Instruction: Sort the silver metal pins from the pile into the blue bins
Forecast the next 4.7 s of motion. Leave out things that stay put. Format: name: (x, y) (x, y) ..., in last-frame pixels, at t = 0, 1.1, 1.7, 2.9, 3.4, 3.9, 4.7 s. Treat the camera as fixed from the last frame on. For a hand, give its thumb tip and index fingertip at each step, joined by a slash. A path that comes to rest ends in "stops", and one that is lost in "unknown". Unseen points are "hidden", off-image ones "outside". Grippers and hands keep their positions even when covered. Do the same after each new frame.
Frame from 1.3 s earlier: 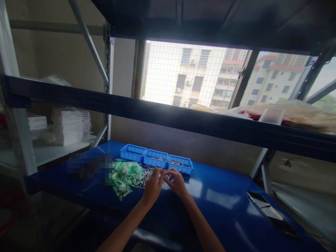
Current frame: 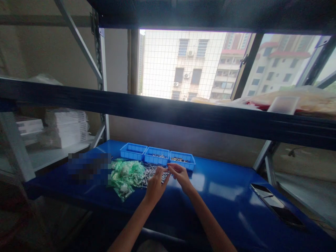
silver metal pin: (167, 167) (164, 171) (168, 168) (163, 160) hidden hidden hidden
silver metal pin: hidden hidden hidden hidden (168, 176) (166, 171) (166, 169)
left hand: (168, 175)/(168, 172) (166, 173)/(166, 172) (166, 174)/(168, 172) (160, 175)/(164, 176) (160, 178)/(166, 178) (162, 168)/(162, 169) (164, 170)/(162, 172)
right hand: (168, 167)/(166, 166) (165, 172)/(162, 173) (169, 166)/(166, 165) (163, 162)/(162, 161) (170, 177)/(172, 176) (166, 172)/(166, 173) (167, 171)/(167, 173)

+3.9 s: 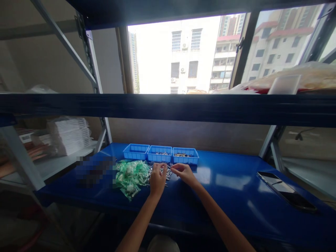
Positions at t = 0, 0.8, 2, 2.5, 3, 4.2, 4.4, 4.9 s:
silver metal pin: (170, 167) (169, 165) (170, 166) (171, 167) (172, 166) (176, 163) (173, 159) (168, 161)
left hand: (166, 165)/(166, 165) (168, 167)/(166, 169) (171, 170)/(171, 169) (173, 171)/(173, 171) (172, 170)/(172, 168) (164, 165)/(168, 168) (156, 164)/(161, 163) (160, 167)/(165, 168)
right hand: (170, 169)/(170, 169) (171, 167)/(171, 169) (172, 165)/(171, 171) (171, 166)/(171, 176) (173, 164)/(170, 166) (177, 161)/(175, 163) (173, 159)/(171, 160) (168, 160)/(168, 162)

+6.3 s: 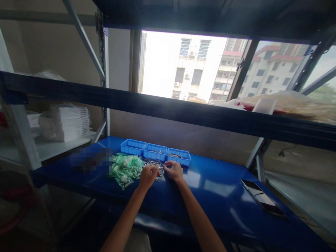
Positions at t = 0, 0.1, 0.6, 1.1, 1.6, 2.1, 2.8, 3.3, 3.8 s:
left hand: (158, 165)/(160, 175) (158, 166)/(160, 174) (160, 167)/(160, 175) (159, 167)/(160, 169) (161, 168)/(159, 174) (158, 166)/(160, 168) (161, 165)/(160, 167) (157, 163)/(155, 163) (159, 163)/(159, 162)
right hand: (166, 167)/(166, 164) (167, 166)/(166, 164) (167, 164)/(165, 164) (169, 158)/(168, 160) (173, 157)/(172, 158) (171, 158)/(169, 160) (164, 159)/(162, 159) (160, 162)/(159, 164) (162, 160)/(158, 160)

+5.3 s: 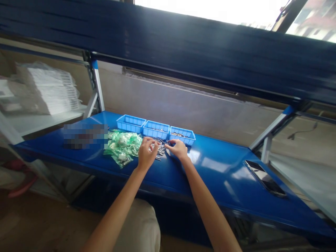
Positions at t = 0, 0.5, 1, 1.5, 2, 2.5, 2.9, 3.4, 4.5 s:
left hand: (157, 143)/(160, 145) (158, 144)/(161, 147) (155, 144)/(158, 140) (163, 146)/(162, 146) (160, 143)/(159, 144) (163, 146)/(162, 144) (162, 144)/(160, 143) (161, 144)/(160, 145) (154, 143)/(156, 141)
right hand: (166, 145)/(169, 142) (165, 145)/(165, 142) (163, 142)/(161, 140) (164, 139)/(162, 139) (165, 139)/(162, 139) (164, 138)/(162, 139) (164, 140)/(160, 140) (162, 141)/(160, 142) (165, 136)/(166, 127)

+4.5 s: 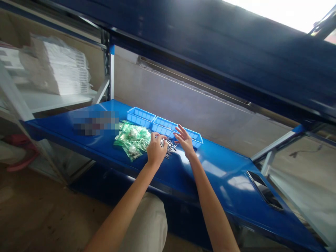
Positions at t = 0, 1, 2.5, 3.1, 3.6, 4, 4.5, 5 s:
silver metal pin: hidden hidden (175, 143) (174, 139) (171, 139) (172, 140) (168, 138) (167, 137)
left hand: (164, 140)/(166, 138) (168, 142)/(168, 141) (175, 154)/(177, 151) (175, 149)/(173, 146) (169, 141)/(168, 141) (173, 143)/(172, 142) (167, 138)/(166, 139) (165, 137)/(163, 138)
right hand: (176, 135)/(177, 126) (173, 144)/(173, 142) (177, 143)/(177, 141) (175, 140)/(172, 137) (174, 139)/(171, 140) (175, 137)/(168, 143) (171, 138)/(165, 145) (170, 138)/(165, 141)

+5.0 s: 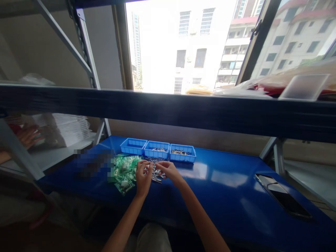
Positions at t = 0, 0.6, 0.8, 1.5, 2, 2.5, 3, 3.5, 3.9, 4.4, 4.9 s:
silver metal pin: (154, 163) (165, 157) (164, 154) hidden hidden hidden hidden hidden hidden hidden hidden
silver metal pin: hidden hidden hidden hidden (155, 195) (155, 195) (157, 194) (155, 165) (160, 163) (156, 164) (162, 161)
left hand: (152, 163)/(152, 164) (164, 172)/(164, 177) (165, 173)/(166, 178) (164, 173)/(164, 180) (160, 170)/(162, 175) (162, 170)/(161, 177) (159, 195)/(154, 192) (158, 162)/(156, 162) (160, 166)/(158, 166) (163, 167)/(161, 167) (165, 170)/(164, 169)
right hand: (155, 164)/(154, 167) (164, 156)/(164, 157) (164, 153)/(164, 154) (169, 162)/(170, 162) (168, 166)/(170, 164) (169, 166)/(170, 164) (168, 164)/(170, 164) (167, 162)/(169, 164) (163, 158)/(161, 166) (159, 162)/(158, 165) (163, 158)/(160, 162)

